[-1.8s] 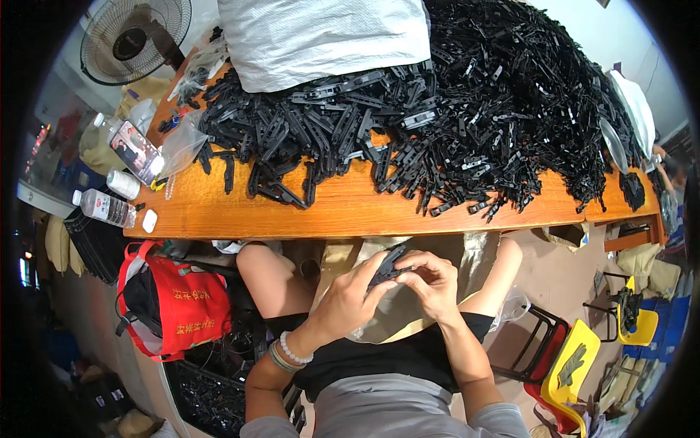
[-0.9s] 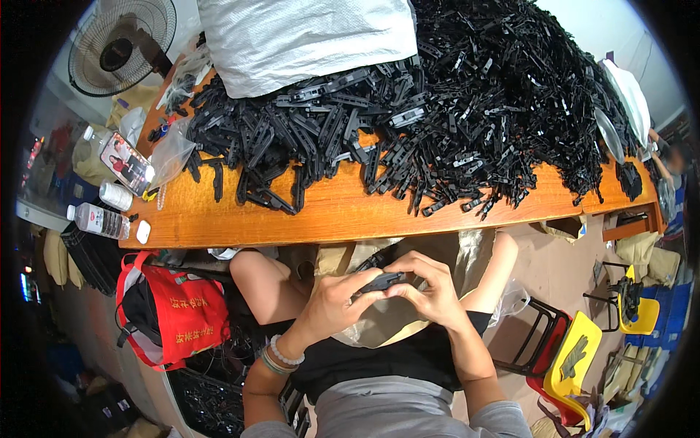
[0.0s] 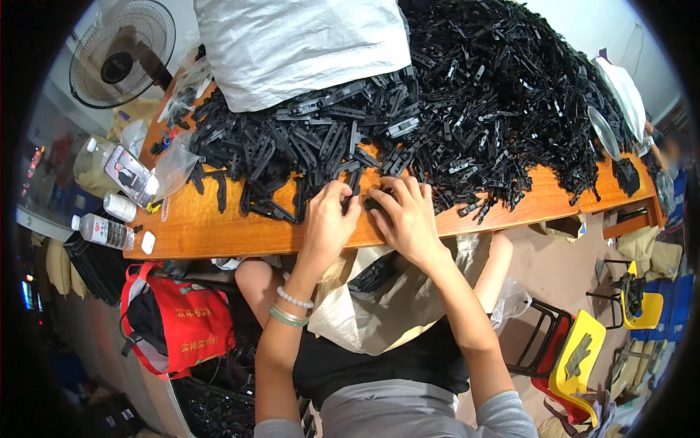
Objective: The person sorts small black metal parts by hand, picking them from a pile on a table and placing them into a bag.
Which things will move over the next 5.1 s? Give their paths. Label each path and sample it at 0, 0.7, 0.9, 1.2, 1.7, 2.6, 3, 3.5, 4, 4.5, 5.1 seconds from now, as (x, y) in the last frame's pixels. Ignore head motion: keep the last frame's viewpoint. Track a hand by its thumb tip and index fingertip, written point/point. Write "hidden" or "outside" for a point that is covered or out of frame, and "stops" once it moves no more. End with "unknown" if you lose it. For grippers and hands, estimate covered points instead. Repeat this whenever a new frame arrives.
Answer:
black slotted housing: (351, 188) (345, 248) (353, 260) (352, 262) (374, 281) hidden hidden hidden hidden hidden hidden
thin black lever: (373, 201) (362, 257) (364, 265) (367, 268) (383, 280) hidden hidden hidden hidden hidden hidden
black slotted housing: hidden hidden hidden hidden hidden hidden hidden (357, 178) (340, 201) (366, 254) (373, 270)
thin black lever: hidden (386, 193) (386, 193) (386, 193) (386, 193) (385, 197) (385, 191) (402, 209) (379, 211) (375, 263) (383, 271)
left hand: (355, 199)/(347, 191) (333, 249)/(344, 233) (342, 261)/(356, 246) (365, 277)/(361, 248) (371, 297)/(365, 272) (360, 170)/(358, 161) (355, 181)/(355, 177) (365, 189)/(362, 186) (325, 185)/(328, 184) (361, 251)/(372, 252) (375, 282)/(372, 258)
right hand: (379, 211)/(376, 191) (372, 259)/(366, 251) (369, 269)/(366, 257) (371, 274)/(370, 260) (380, 285)/(381, 266) (394, 203)/(390, 190) (400, 195)/(394, 182) (409, 212)/(405, 201) (392, 219)/(388, 207) (382, 266)/(379, 255) (387, 270)/(388, 249)

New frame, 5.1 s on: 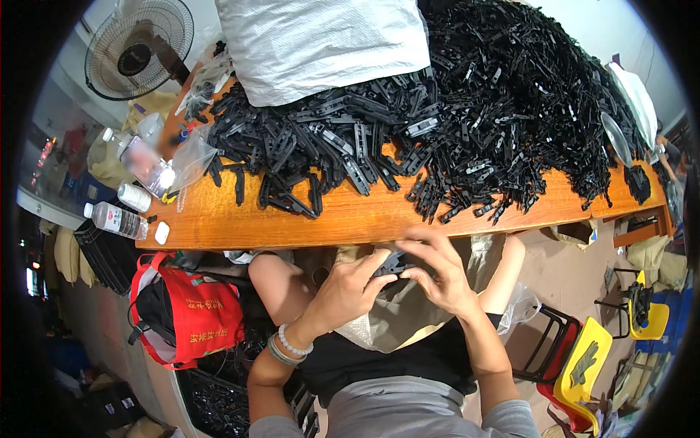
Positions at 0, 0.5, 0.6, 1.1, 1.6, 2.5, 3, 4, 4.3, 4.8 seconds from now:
black slotted housing: (357, 175) (357, 175) (357, 175) (354, 175) (367, 206) (399, 268) (398, 268) hidden hidden hidden
thin black lever: (454, 211) (454, 211) (454, 211) (450, 214) (444, 220) (416, 268) (413, 266) hidden hidden hidden
black slotted housing: hidden hidden hidden hidden hidden hidden hidden (380, 188) (364, 178) (388, 247)
thin black lever: hidden hidden hidden hidden hidden hidden hidden (425, 204) (456, 206) (411, 264)
left hand: (391, 277)/(388, 253) (396, 283)/(395, 258) (395, 290)/(395, 267) (350, 188)/(359, 170) (366, 214)/(364, 207) (396, 279)/(397, 255) (394, 280)/(397, 258) (381, 200)/(382, 192) (359, 178)/(356, 176) (385, 238)/(393, 236)
right hand: (403, 266)/(405, 245) (409, 272)/(406, 256) (406, 279)/(405, 261) (458, 219)/(454, 206) (440, 228)/(444, 223) (404, 283)/(409, 251) (403, 280)/(408, 257) (432, 215)/(432, 209) (444, 203)/(460, 178) (415, 265)/(409, 249)

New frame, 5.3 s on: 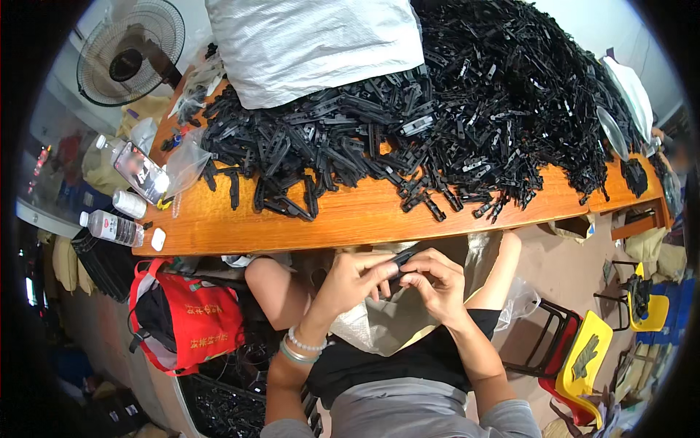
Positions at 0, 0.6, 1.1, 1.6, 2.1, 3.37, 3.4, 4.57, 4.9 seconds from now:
black slotted housing: (399, 260) (401, 287) (388, 298) hidden hidden hidden hidden hidden hidden
thin black lever: (400, 274) (412, 288) (399, 300) hidden hidden hidden hidden hidden hidden
black slotted housing: hidden hidden hidden hidden (383, 158) (407, 275) (408, 274) hidden hidden
thin black lever: (432, 207) (432, 207) (432, 207) (429, 211) (449, 209) (421, 272) (421, 272) hidden hidden
black slotted housing: hidden hidden hidden hidden hidden hidden hidden (383, 157) (360, 183)
left hand: (394, 272)/(400, 263) (396, 299)/(400, 276) (391, 309)/(395, 285) (385, 168)/(389, 154) (376, 148)/(381, 136) (404, 283)/(412, 260) (405, 283)/(413, 259) (389, 169)/(386, 167) (366, 179)/(358, 174)
right hand: (402, 275)/(402, 269) (403, 299)/(409, 273) (412, 292)/(414, 277) (424, 219)/(437, 214) (447, 205)/(453, 188) (412, 277)/(420, 260) (412, 277)/(420, 260) (415, 224)/(416, 214) (417, 222)/(421, 213)

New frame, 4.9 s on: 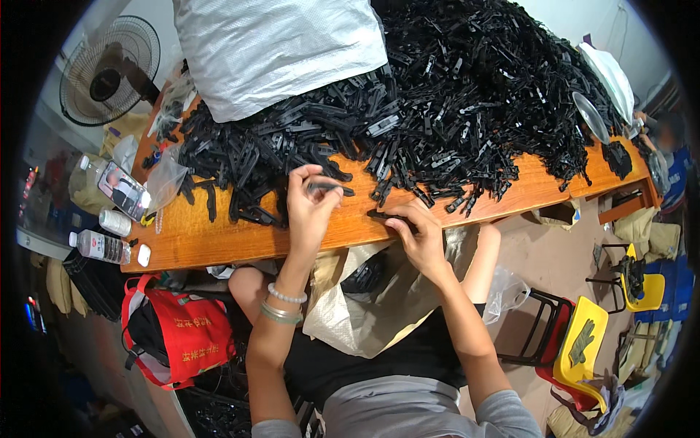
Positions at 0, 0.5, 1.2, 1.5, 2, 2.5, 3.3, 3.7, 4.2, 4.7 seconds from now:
black slotted housing: (328, 187) (366, 239) (373, 257) (372, 262) hidden hidden hidden hidden hidden hidden
thin black lever: (386, 217) (377, 245) (385, 254) (384, 258) hidden hidden hidden hidden hidden hidden
black slotted housing: hidden hidden hidden hidden hidden (347, 175) (369, 239) (364, 254) (363, 269) (366, 272)
thin black lever: hidden hidden hidden hidden (388, 195) (402, 199) (374, 250) (375, 259) (375, 268) (378, 268)
left hand: (334, 183)/(326, 179) (371, 256)/(371, 236) (368, 266)/(367, 245) (374, 275)/(372, 252) (353, 184)/(356, 177) (355, 187)/(340, 183) (359, 242)/(372, 241) (372, 270)/(368, 249) (365, 281)/(359, 255) (370, 280)/(365, 257)
right hand: (388, 222)/(392, 213) (380, 248)/(383, 239) (384, 258)/(384, 242) (385, 266)/(386, 251) (387, 204)/(390, 191) (404, 203)/(404, 184) (385, 254)/(380, 240) (383, 265)/(376, 251) (380, 272)/(375, 232) (381, 271)/(380, 254)

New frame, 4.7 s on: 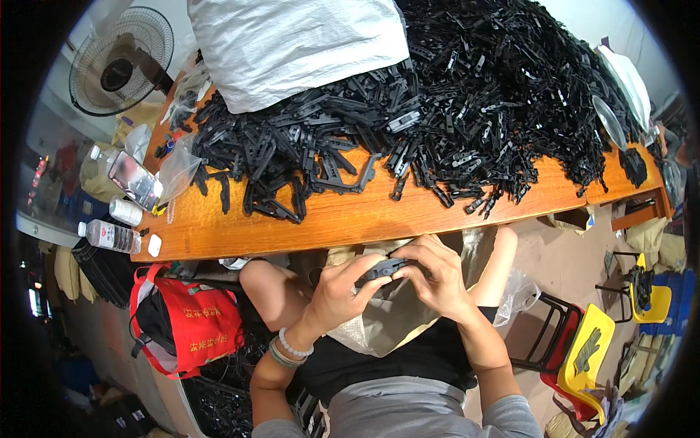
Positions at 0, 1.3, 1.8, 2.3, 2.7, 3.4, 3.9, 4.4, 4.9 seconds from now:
black slotted housing: (337, 185) (364, 237) (372, 255) (378, 261) (388, 252) (397, 276) (375, 305) hidden hidden
thin black lever: (398, 186) (385, 239) (387, 269) (388, 270) (389, 268) (410, 276) hidden hidden hidden
black slotted housing: (366, 172) (366, 172) (366, 172) (366, 172) (366, 172) (366, 172) (366, 172) (374, 193) (361, 197)
left hand: (385, 279)/(382, 256) (358, 237)/(373, 225) (364, 245)/(373, 234) (369, 242)/(382, 241) (378, 256)/(386, 255) (388, 289)/(391, 264) (377, 271)/(375, 270) (364, 198)/(373, 188) (360, 199)/(357, 194)
right hand: (398, 271)/(398, 253) (389, 242)/(379, 232) (389, 276)/(387, 266) (385, 275)/(386, 269) (394, 265)/(394, 260) (398, 283)/(405, 258) (404, 288)/(402, 267) (410, 195)/(417, 189) (406, 195)/(417, 191)

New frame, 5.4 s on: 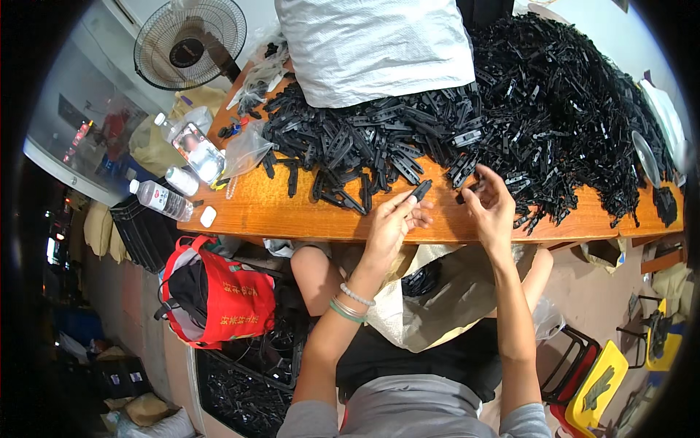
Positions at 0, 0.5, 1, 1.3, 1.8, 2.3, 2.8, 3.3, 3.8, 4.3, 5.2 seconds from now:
black slotted housing: (419, 194) (450, 233) (440, 265) (439, 275) (442, 275) hidden hidden hidden hidden hidden hidden
thin black lever: (470, 191) (455, 245) (451, 266) (448, 277) (452, 277) hidden hidden hidden hidden hidden hidden
black slotted housing: hidden hidden hidden hidden hidden hidden (438, 179) (416, 203) (440, 238) (438, 251) (443, 268)
thin black lever: hidden (472, 197) (472, 197) (472, 197) (472, 197) (468, 195) (461, 219) (458, 226) (454, 244) (454, 252) (457, 263)
left hand: (411, 198)/(422, 191) (442, 232)/(453, 237) (439, 277)/(443, 254) (437, 285)/(440, 263) (440, 285)/(442, 267) (464, 175)/(457, 164) (444, 187)/(433, 171) (422, 205)/(416, 191) (431, 233)/(442, 231) (442, 264)/(444, 243) (442, 280)/(444, 258)
right hand: (465, 188)/(474, 170) (454, 248)/(452, 238) (446, 276)/(453, 244) (443, 284)/(450, 258) (444, 282)/(450, 267) (468, 200)/(471, 189) (451, 222)/(456, 200) (467, 228)/(467, 220) (452, 250)/(451, 242) (448, 259)/(452, 246) (448, 271)/(453, 256)

